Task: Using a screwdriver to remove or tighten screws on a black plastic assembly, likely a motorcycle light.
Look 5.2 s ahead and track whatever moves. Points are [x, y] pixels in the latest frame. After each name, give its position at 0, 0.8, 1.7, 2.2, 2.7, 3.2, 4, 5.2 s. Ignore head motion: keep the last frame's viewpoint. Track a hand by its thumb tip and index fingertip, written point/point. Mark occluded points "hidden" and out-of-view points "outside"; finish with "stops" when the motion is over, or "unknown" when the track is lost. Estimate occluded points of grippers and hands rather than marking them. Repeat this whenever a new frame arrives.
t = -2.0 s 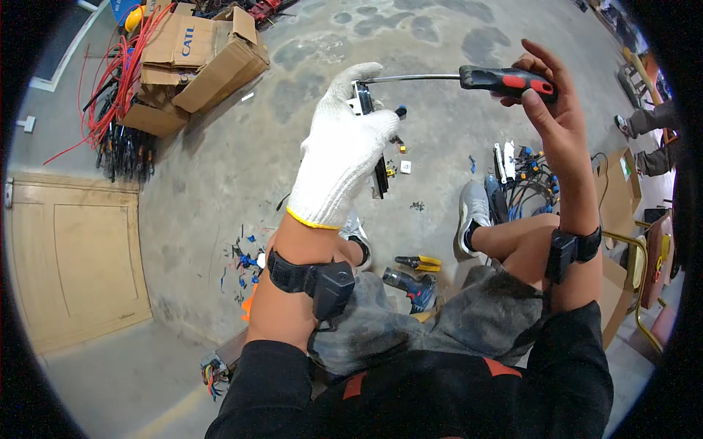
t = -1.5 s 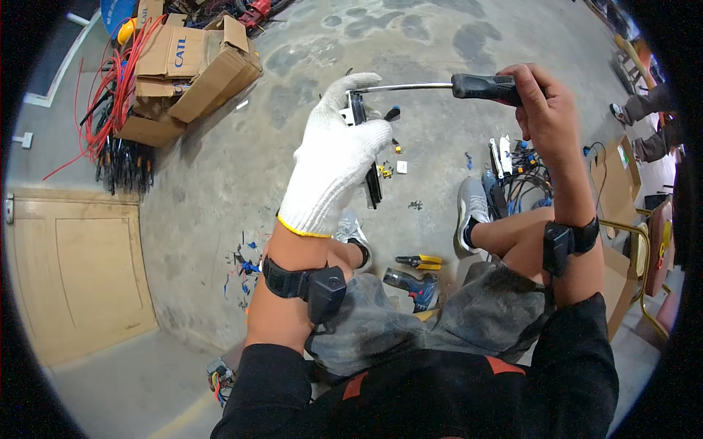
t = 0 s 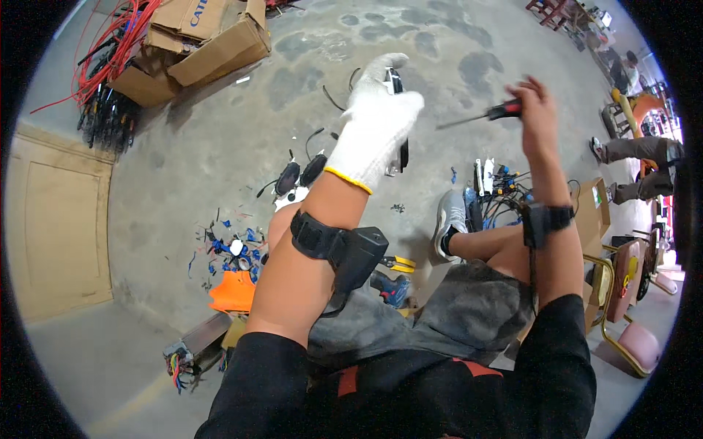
red and black screwdriver: [492, 113] hidden hidden [433, 165] [493, 156] [502, 169] [493, 167] [509, 161]
black light assembly with metal bracket: [399, 121] [391, 102] [406, 94] [411, 91] [456, 107] [467, 136] [463, 134] [474, 126]
left hand: [416, 103]/[402, 67] [367, 53]/[373, 64] [364, 42]/[388, 45] [367, 43]/[395, 39] [428, 47]/[452, 47] [465, 68]/[481, 72] [462, 71]/[485, 82] [493, 143]/[479, 84]
right hand: [522, 87]/[522, 77] [398, 217]/[403, 217] [406, 213]/[409, 215] [445, 132]/[446, 133] [495, 94]/[489, 83] [475, 122]/[478, 111] [471, 133]/[472, 122] [486, 116]/[483, 91]

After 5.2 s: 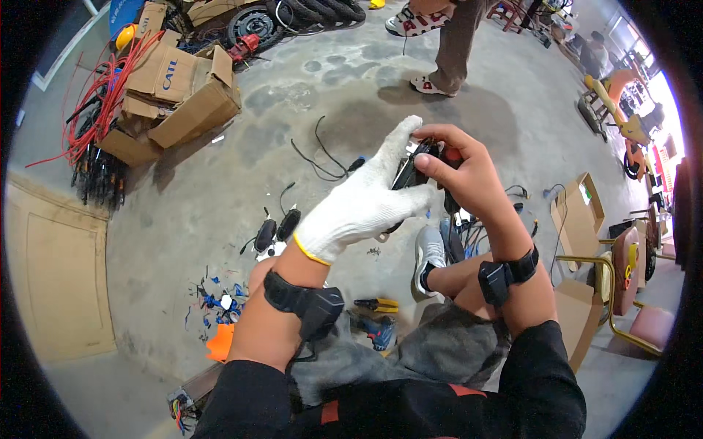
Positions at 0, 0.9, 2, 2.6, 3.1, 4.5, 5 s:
red and black screwdriver: [451, 204] [437, 151] [457, 120] [448, 128] [431, 125] [438, 132] [428, 130]
black light assembly with metal bracket: [409, 176] [367, 156] [372, 164] [364, 165] [350, 160] [351, 158] [344, 160]
left hand: [428, 190]/[412, 127] [340, 110]/[371, 115] [353, 116]/[375, 115] [343, 118]/[352, 113] [335, 120]/[334, 106] [335, 109]/[354, 126] [331, 110]/[347, 135]
right hand: [418, 163]/[417, 134] [485, 117]/[496, 98] [500, 98]/[509, 97] [493, 127]/[522, 107] [477, 107]/[465, 112] [481, 111]/[471, 119] [474, 106]/[461, 116]

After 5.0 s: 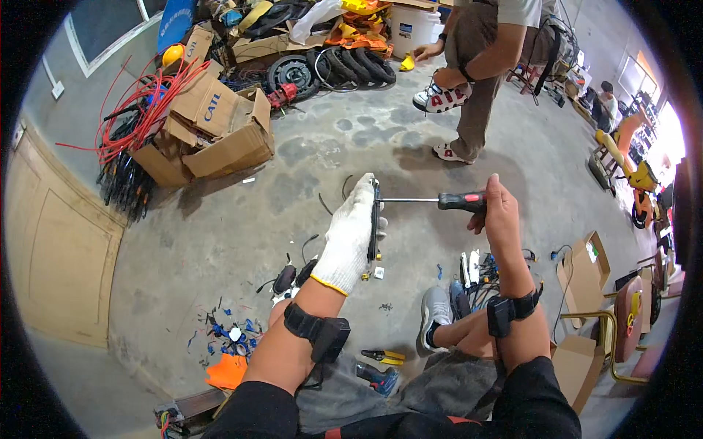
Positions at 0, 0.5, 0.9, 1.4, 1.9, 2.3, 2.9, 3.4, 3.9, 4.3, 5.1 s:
left hand: [367, 179]/[377, 200] [367, 181]/[377, 193] [370, 181]/[380, 192] [364, 182]/[376, 195] [356, 174]/[368, 185] [362, 177]/[372, 188] [348, 176]/[370, 186] [364, 179]/[379, 182] [365, 182]/[383, 191] [364, 183]/[381, 195] [362, 181]/[374, 201]
right hand: [484, 181]/[474, 188] [481, 182]/[474, 190] [487, 193]/[487, 172] [482, 200]/[496, 160] [484, 185]/[472, 197] [483, 186]/[480, 190] [481, 190]/[475, 186] [499, 189]/[495, 178] [494, 195]/[495, 175] [496, 191]/[496, 166] [477, 194]/[476, 188]

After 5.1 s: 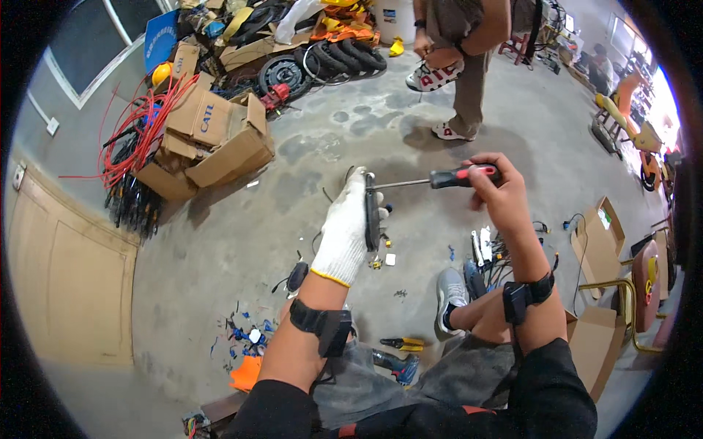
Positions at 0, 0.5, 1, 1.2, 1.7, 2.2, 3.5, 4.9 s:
red and black screwdriver: [438, 179] [442, 181] [430, 185] [436, 185] [431, 186] [420, 186] [435, 184] [432, 188]
black light assembly with metal bracket: [372, 215] [375, 222] [367, 221] [370, 220] [368, 220] [357, 214] [369, 212] [365, 217]
left hand: [354, 171]/[370, 190] [367, 181]/[381, 194] [350, 179]/[368, 192] [358, 177]/[374, 195] [353, 180]/[369, 196] [337, 175]/[357, 191] [353, 173]/[369, 185] [353, 177]/[366, 191]
right hand: [472, 170]/[471, 164] [478, 175]/[479, 154] [472, 177]/[474, 155] [472, 186]/[474, 164] [468, 185]/[482, 146] [456, 187]/[468, 149] [469, 183]/[475, 168] [467, 188]/[471, 170]

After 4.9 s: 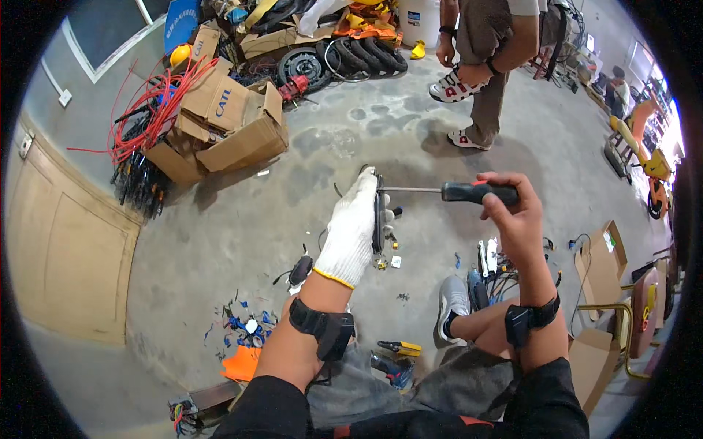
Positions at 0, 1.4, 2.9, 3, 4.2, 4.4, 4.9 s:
red and black screwdriver: [450, 192] [486, 179] [412, 297] [418, 287] [452, 218] [454, 221] [449, 254]
black light assembly with metal bracket: [379, 216] hidden [379, 201] [382, 198] [411, 211] [418, 214] [415, 216]
left hand: [371, 173]/[382, 189] [380, 173]/[386, 176] [349, 171]/[374, 175] [351, 168]/[376, 171] [396, 170]/[414, 179] [407, 173]/[423, 183] [405, 178]/[422, 188]
right hand: [486, 196]/[490, 178] [522, 164]/[512, 173] [413, 271]/[416, 271] [420, 259]/[423, 259] [425, 222]/[425, 211] [426, 226]/[428, 215] [422, 238]/[423, 229]

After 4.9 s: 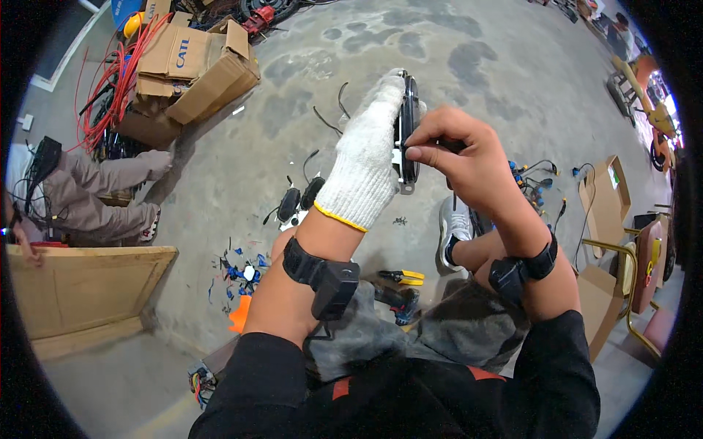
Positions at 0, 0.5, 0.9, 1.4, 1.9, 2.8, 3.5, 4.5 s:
red and black screwdriver: [453, 176] [443, 178] [432, 177] [431, 181] [441, 186] [440, 157] [442, 163] [417, 185]
black light assembly with metal bracket: [408, 130] [413, 131] [409, 130] [407, 130] [408, 131] [398, 123] [396, 124] [392, 127]
left hand: [390, 85]/[413, 97] [401, 91]/[419, 97] [392, 85]/[415, 100] [387, 86]/[410, 98] [395, 91]/[415, 109] [363, 79]/[391, 96] [360, 82]/[398, 88] [379, 86]/[390, 96]
right hand: [417, 156]/[417, 144] [417, 152]/[417, 144] [414, 156]/[414, 146] [412, 157]/[410, 146] [409, 157]/[409, 144] [402, 151]/[404, 139] [406, 157]/[397, 143] [401, 185]/[388, 145]

